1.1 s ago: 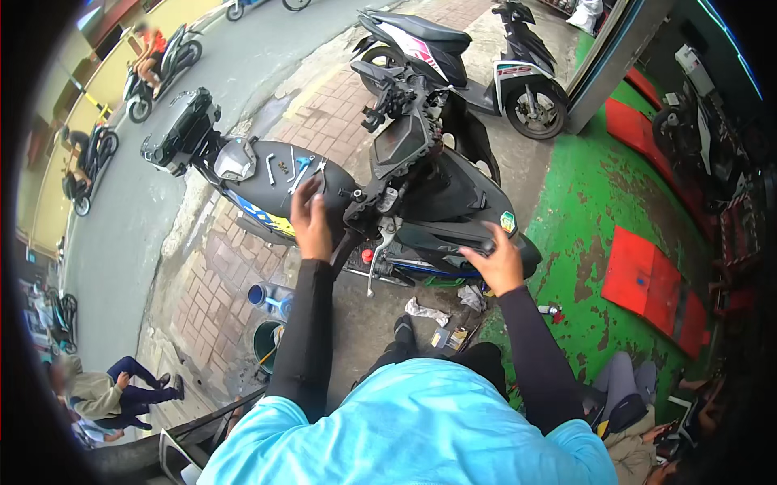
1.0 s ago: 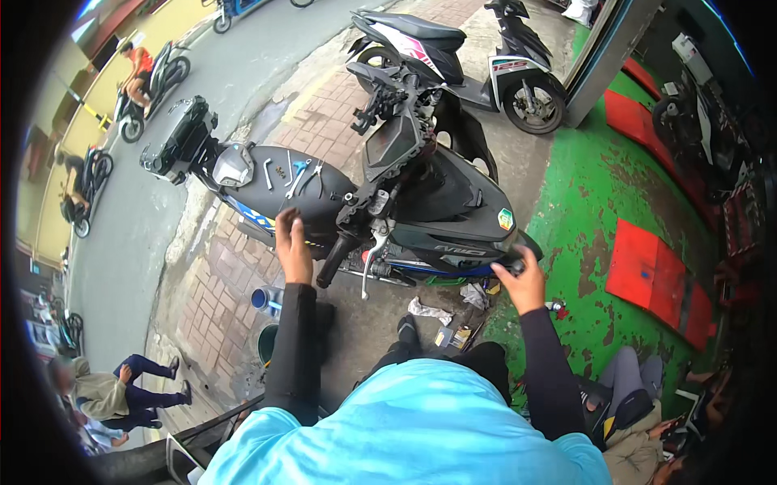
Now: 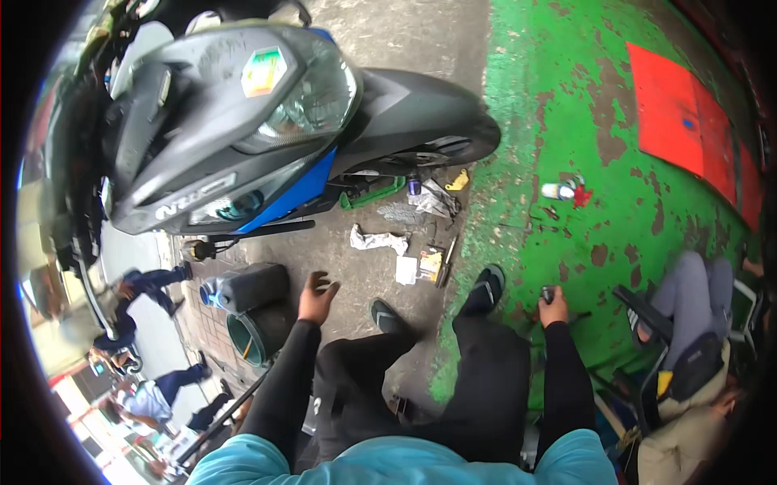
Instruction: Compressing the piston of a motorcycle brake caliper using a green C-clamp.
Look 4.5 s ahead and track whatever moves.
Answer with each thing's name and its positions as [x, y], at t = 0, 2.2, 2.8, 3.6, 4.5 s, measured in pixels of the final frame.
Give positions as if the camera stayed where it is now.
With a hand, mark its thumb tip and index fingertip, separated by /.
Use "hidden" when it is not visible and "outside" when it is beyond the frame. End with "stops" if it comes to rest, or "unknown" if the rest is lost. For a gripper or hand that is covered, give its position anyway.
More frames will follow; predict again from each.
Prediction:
green C-clamp: hidden [439, 274] [448, 297] [444, 294] [458, 287]
left hand: [332, 290]/[321, 279] [394, 243]/[391, 219] [395, 253]/[405, 216] [415, 263]/[409, 222] [416, 261]/[408, 218]
right hand: [542, 303]/[557, 288] [466, 236]/[460, 225] [493, 296]/[495, 228] [493, 294]/[500, 253] [494, 248]/[506, 242]

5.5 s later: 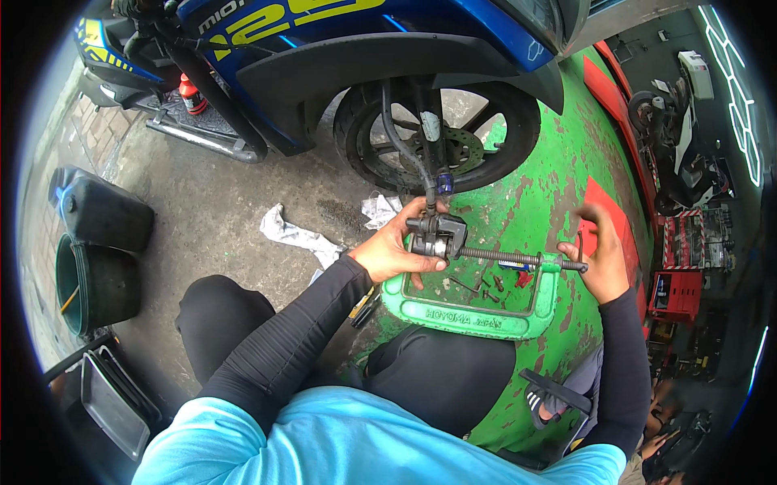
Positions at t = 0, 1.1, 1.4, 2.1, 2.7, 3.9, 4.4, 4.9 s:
right hand: [566, 249]/[584, 223] [583, 269]/[572, 264] [606, 254]/[581, 240] [601, 218]/[578, 246] [583, 246]/[569, 267] [572, 245]/[569, 268] stops

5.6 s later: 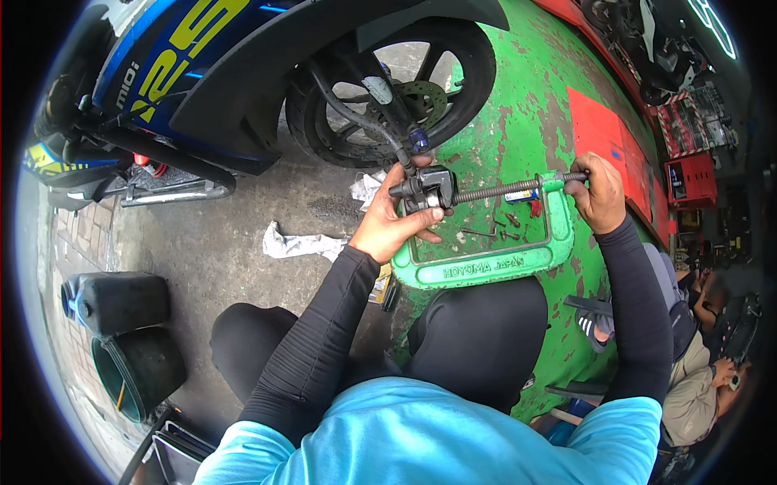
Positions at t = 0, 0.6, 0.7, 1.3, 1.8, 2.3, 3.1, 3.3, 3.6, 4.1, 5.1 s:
green C-clamp: [488, 263] [487, 262] [486, 261] [484, 262] [482, 263] [481, 260] [481, 242] [487, 210] [487, 188] [507, 200] [501, 254]
black brake caliper: [426, 192] [424, 194] [424, 193] [418, 195] [418, 197] [417, 196] [414, 203] [420, 195] [419, 189] [423, 192] [426, 201]
left hand: [439, 214]/[426, 159] [436, 218]/[423, 163] [435, 219]/[421, 163] [430, 218]/[417, 166] [429, 220]/[417, 167] [428, 218]/[415, 165] [397, 175]/[425, 185] [399, 164]/[433, 179] [390, 160]/[439, 172] [393, 166]/[441, 176] [417, 192]/[416, 161]
right hand: [564, 177]/[577, 166] [574, 162]/[574, 158] [573, 162]/[572, 158] [570, 174]/[568, 165] [559, 156]/[570, 188] [555, 157]/[568, 181] [531, 149]/[549, 131] [523, 90]/[526, 91] [518, 45]/[507, 61] [539, 36]/[535, 74] [583, 140]/[559, 118]

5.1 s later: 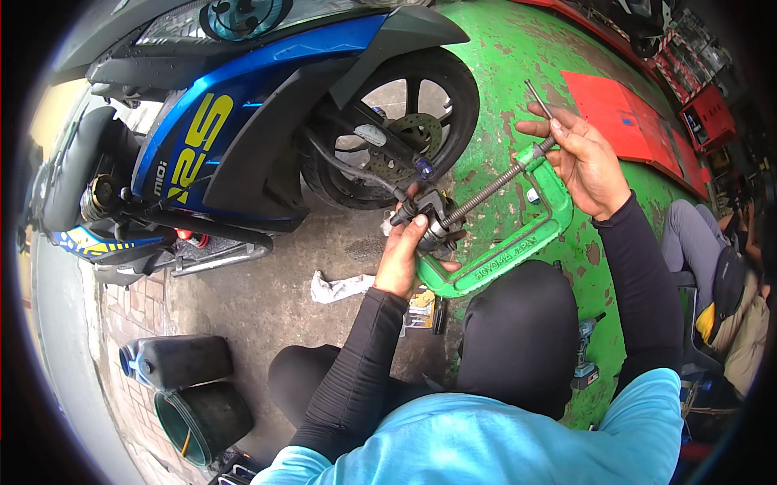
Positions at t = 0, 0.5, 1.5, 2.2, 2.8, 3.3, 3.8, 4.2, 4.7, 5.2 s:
green C-clamp: [510, 252] [509, 261] [507, 260] [515, 256] [511, 255] [497, 190] [497, 196] [493, 203] [495, 195] [525, 199]
black brake caliper: [433, 222] [432, 216] [438, 212] [440, 211] [435, 216] [429, 206] [430, 213] [429, 213] [434, 201] [443, 194]
left hand: [420, 215]/[419, 188] [416, 219]/[425, 190] [440, 216]/[423, 187] [444, 217]/[418, 185] [421, 210]/[423, 187] [396, 194]/[439, 192] [396, 194]/[437, 193] [397, 196]/[437, 195] [398, 192]/[443, 186] [399, 185]/[449, 178]
right hand: [554, 120]/[528, 109] [547, 104]/[528, 88] [555, 129]/[585, 162] [556, 133]/[593, 163] [552, 130]/[577, 164] [480, 58]/[490, 41] [478, 35]/[472, 59] [500, 54]/[488, 63] [498, 84]/[458, 72] [484, 103]/[474, 94]

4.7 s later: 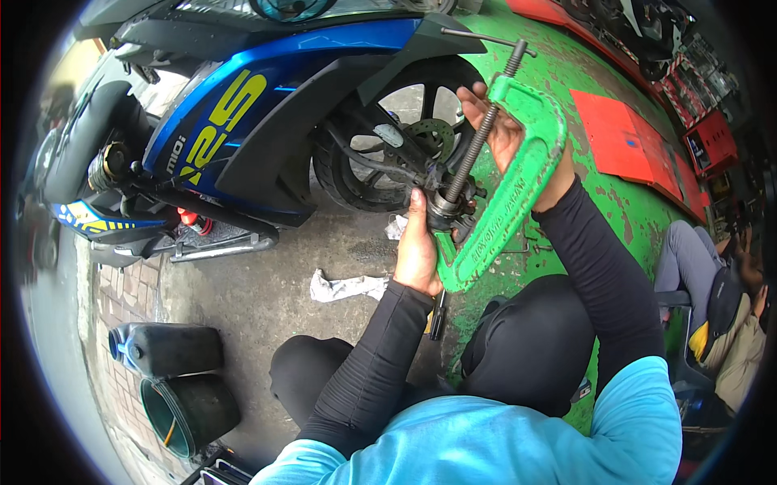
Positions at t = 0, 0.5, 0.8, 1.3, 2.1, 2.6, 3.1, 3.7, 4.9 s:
green C-clamp: [510, 200] [538, 205] [549, 191] [534, 179] [542, 213] [529, 230] [534, 239] [521, 233] [506, 272]
black brake caliper: [448, 204] [458, 196] [465, 194] [462, 196] [460, 201] [453, 209] stops
left hand: [413, 192]/[457, 190] [417, 185]/[464, 182] [426, 180]/[470, 173] [426, 180]/[469, 175] [422, 183]/[475, 182] [404, 192]/[452, 179] [401, 193]/[449, 184] [411, 198]/[452, 188] [437, 209]/[443, 191]
right hand: [520, 95]/[483, 80] [506, 112]/[496, 102] [518, 98]/[496, 89] [503, 91]/[481, 86] [512, 100]/[491, 95] [474, 127]/[470, 114] [465, 154]/[460, 131] [456, 167]/[458, 141] [596, 153]/[577, 106]

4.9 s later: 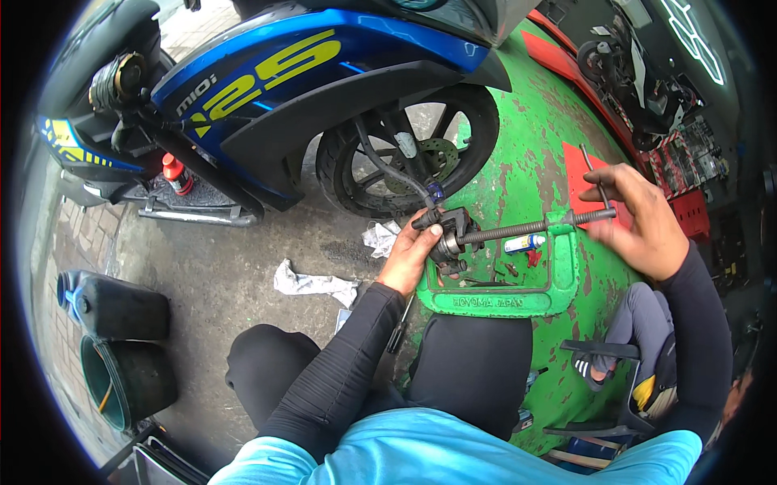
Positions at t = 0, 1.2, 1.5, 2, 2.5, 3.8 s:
right hand: [602, 213]/[597, 170] [602, 254]/[606, 194] [595, 166]/[608, 222] [608, 234]/[604, 195] [599, 239]/[603, 201] [600, 206]/[604, 215]

